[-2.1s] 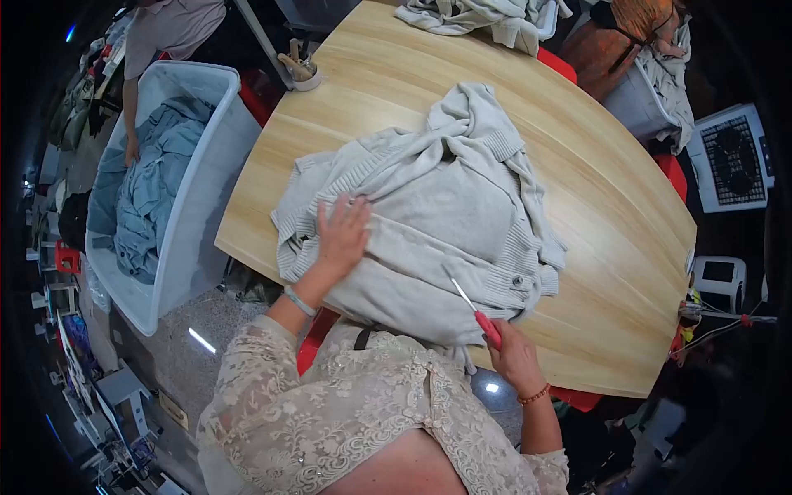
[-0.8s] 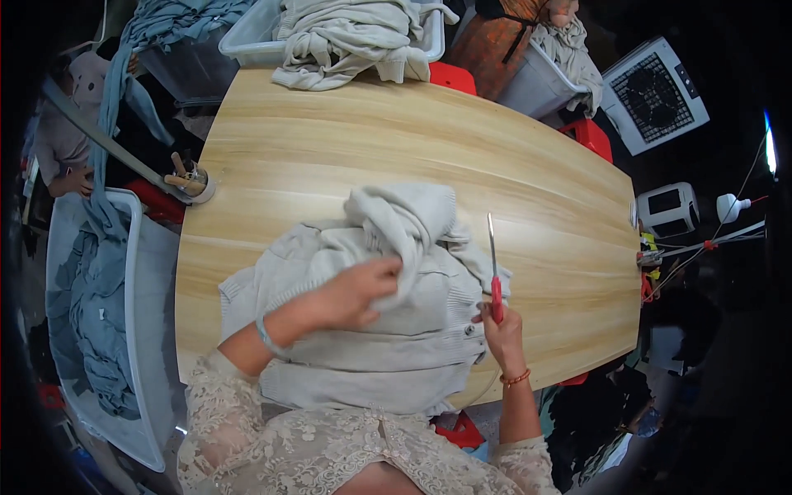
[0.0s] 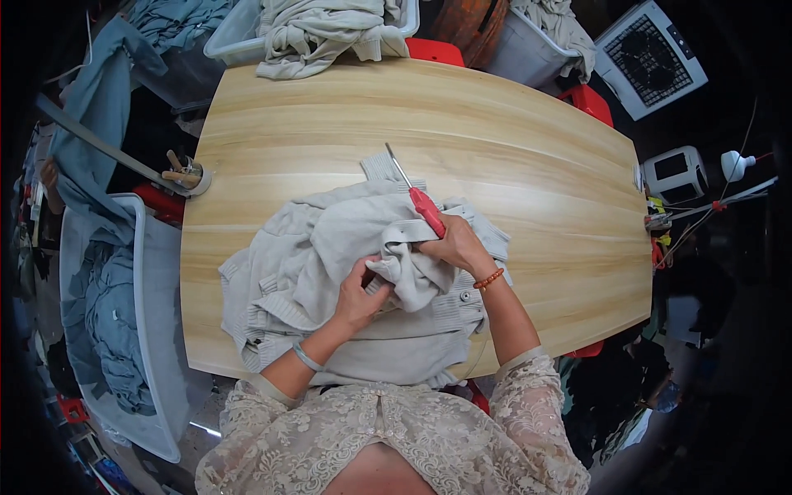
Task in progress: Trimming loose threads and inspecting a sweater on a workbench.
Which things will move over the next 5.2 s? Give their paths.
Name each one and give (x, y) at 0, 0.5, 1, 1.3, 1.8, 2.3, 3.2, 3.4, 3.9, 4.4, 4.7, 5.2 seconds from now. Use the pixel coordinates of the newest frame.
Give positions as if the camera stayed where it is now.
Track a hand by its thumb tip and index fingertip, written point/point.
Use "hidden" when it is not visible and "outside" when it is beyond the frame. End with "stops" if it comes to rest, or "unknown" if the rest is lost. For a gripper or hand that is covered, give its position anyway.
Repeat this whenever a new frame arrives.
light grey buttoned cardigan: (359, 260) (379, 237) (369, 269) (384, 263) (363, 263) (357, 268) (359, 267) (358, 263) (353, 262) (359, 262) stops
red-handled thread trimming tool: (422, 204) (550, 219) (489, 312) (496, 279) (492, 301) (446, 346) (348, 353) (366, 354) (378, 361) (412, 368) (449, 374) (445, 381)
left hand: (390, 283)/(383, 261) (238, 254)/(252, 244) (292, 334)/(296, 316) (293, 325)/(299, 313) (269, 327)/(271, 318) (281, 321)/(276, 312) (269, 319)/(273, 315) (278, 312)/(275, 303) (317, 325)/(315, 316) (352, 337)/(352, 331) (388, 340)/(397, 325) (387, 339)/(392, 328)
right hand: (422, 250)/(432, 234) (532, 255)/(545, 239) (482, 330)/(487, 318) (473, 289)/(483, 298) (492, 322)/(493, 324) (452, 355)/(449, 340) (367, 366)/(362, 351) (381, 366)/(375, 352) (395, 374)/(389, 360) (427, 380)/(424, 370) (459, 388)/(457, 373) (456, 394)/(456, 381)

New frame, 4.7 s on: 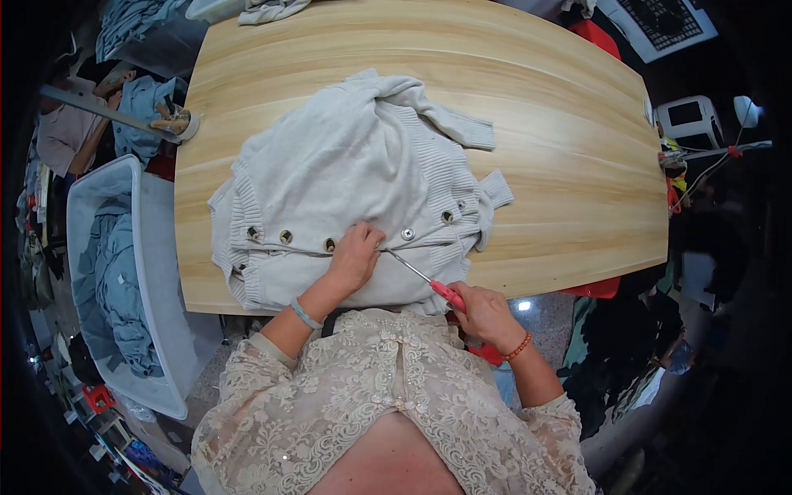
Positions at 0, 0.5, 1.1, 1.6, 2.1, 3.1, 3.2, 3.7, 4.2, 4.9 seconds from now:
light grey buttoned cardigan: (346, 179) (357, 186) (361, 187) (373, 177) (379, 189) (377, 169) stops
red-handled thread trimming tool: (443, 292) (438, 300) (464, 292) (446, 273) (462, 356) (441, 396) (442, 397) (483, 390) (482, 396) (487, 466)
light blue knit cloth: (500, 393) (500, 393) (500, 393) (500, 393) (500, 393) (500, 393) (500, 393) (514, 399) (510, 382) (492, 425)
left hand: (376, 255)/(383, 237) (375, 255)/(380, 242) (420, 240)/(424, 226) (422, 212)/(421, 209) (430, 210)/(429, 204) (412, 194)/(411, 186) (410, 193)/(410, 186) (388, 176)/(388, 166) (408, 192)/(398, 176) (406, 190)/(404, 180)
right hand: (455, 308)/(452, 291) (452, 316)/(451, 300) (470, 306)/(475, 293) (448, 294)/(455, 289) (453, 360)/(457, 365) (436, 392)/(433, 397) (439, 393)/(435, 398) (477, 385)/(482, 389) (476, 396)/(477, 398) (481, 461)/(482, 460)

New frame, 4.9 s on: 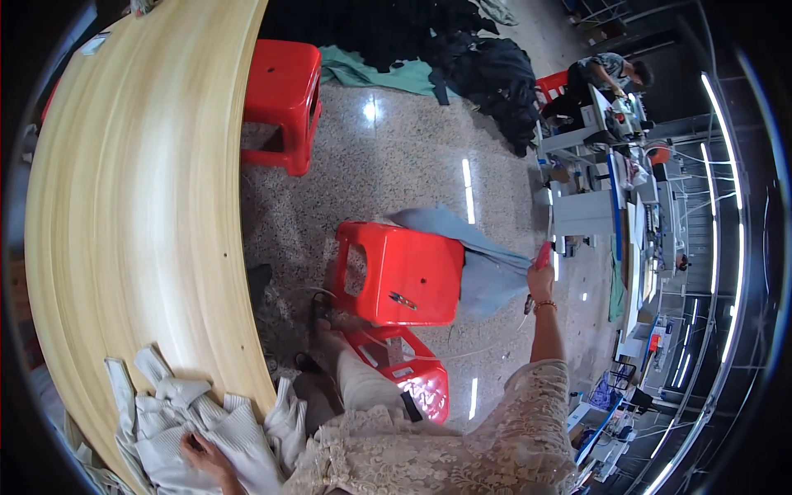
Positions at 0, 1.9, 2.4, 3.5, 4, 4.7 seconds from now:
light grey buttoned cardigan: (186, 445) (186, 445) (186, 445) (189, 485) (199, 469) (193, 492)
red-handled thread trimming tool: (543, 255) (447, 250) (450, 245) hidden hidden hidden
light blue knit cloth: (480, 260) (425, 267) (425, 270) (429, 234) stops
left hand: (194, 435)/(188, 434) (191, 433)/(183, 429) (202, 426)/(196, 426) outside outside outside
right hand: (533, 265)/(533, 260) (447, 261)/(460, 252) (441, 254)/(443, 236) (143, 462)/(139, 472) (195, 434)/(175, 441) unknown

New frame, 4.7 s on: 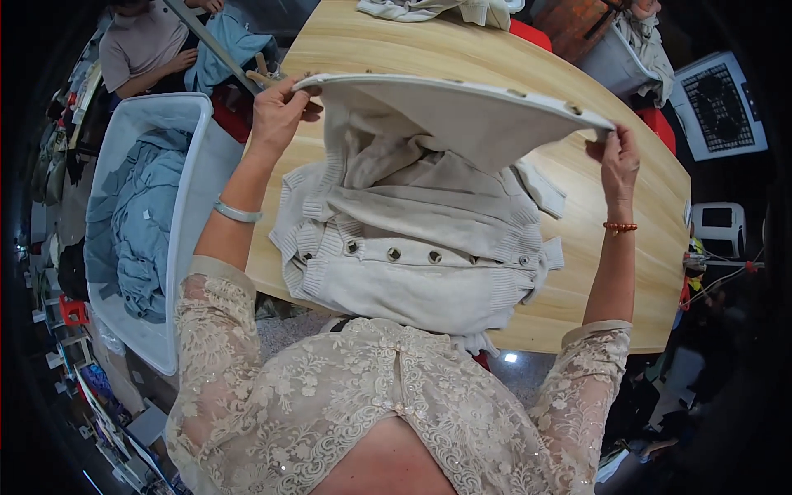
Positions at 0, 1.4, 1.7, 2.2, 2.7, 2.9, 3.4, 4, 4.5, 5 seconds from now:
light grey buttoned cardigan: (427, 167) (431, 183) (434, 173) (437, 173) (452, 182) (452, 181) (454, 184) (443, 177) (443, 177) (449, 176)
left hand: (305, 91)/(316, 75) (350, 235)/(347, 212) (351, 239)/(352, 230) (349, 211)/(349, 199) (355, 209)/(351, 206) (349, 210)/(346, 209) (353, 230)/(361, 212) (350, 215)/(355, 215) (348, 203)/(355, 191) (386, 217)/(385, 216)
right hand: (610, 130)/(604, 125) (569, 262)/(572, 252) (383, 247)/(383, 219) (374, 232)/(372, 226) (354, 231)/(356, 214) (355, 226)/(359, 208) (363, 223)/(367, 213) (376, 229)/(369, 217) (399, 244)/(401, 236) (389, 236)/(392, 227)

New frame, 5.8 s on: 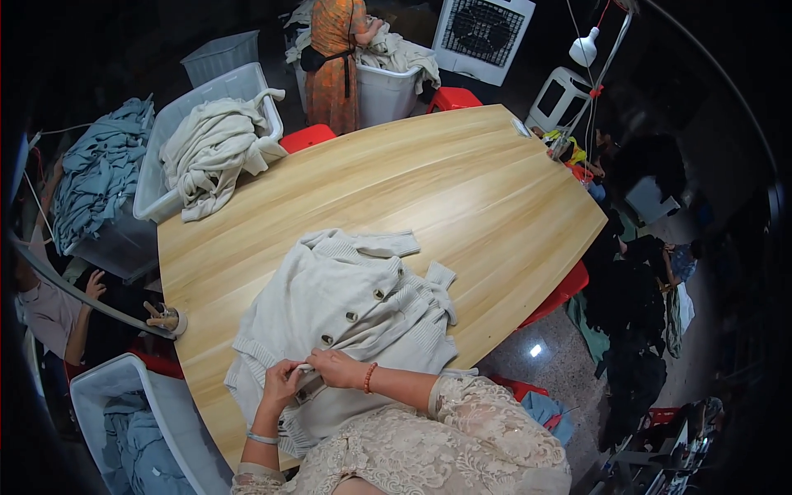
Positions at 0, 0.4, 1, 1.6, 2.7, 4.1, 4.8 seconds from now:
light grey buttoned cardigan: (324, 299) (315, 302) (313, 299) (311, 304) (307, 309) stops
left hand: (299, 372)/(302, 366) (302, 369)/(302, 367) (330, 339)/(327, 333) (338, 344)/(339, 344) (341, 343)/(341, 339) (374, 328)/(371, 327) (371, 337)/(369, 335)
right hand: (324, 369)/(314, 365) (323, 368)/(322, 364) (349, 358)/(347, 353) (348, 354)/(340, 337) (356, 344)/(345, 338) (382, 337)/(380, 332) (378, 337)/(370, 327)

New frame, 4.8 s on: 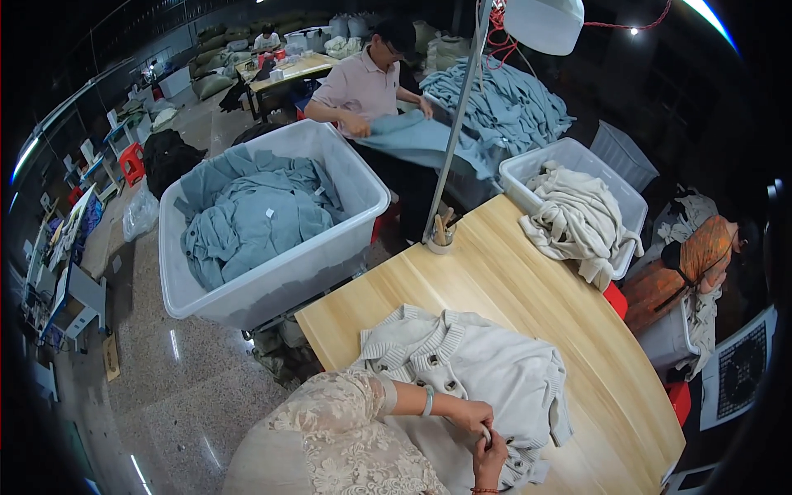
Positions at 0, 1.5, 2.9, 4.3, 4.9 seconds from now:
light grey buttoned cardigan: (495, 377) (506, 390) (499, 388) (492, 385) (499, 389)
left hand: (482, 434)/(481, 431) (482, 440)/(479, 440) (462, 430)/(464, 426) (468, 456)/(477, 454) (478, 444)/(481, 445)
right hand: (484, 440)/(491, 431) (473, 451)/(479, 450) (464, 458)/(465, 455) (472, 466)/(483, 455) (479, 460)/(480, 454)

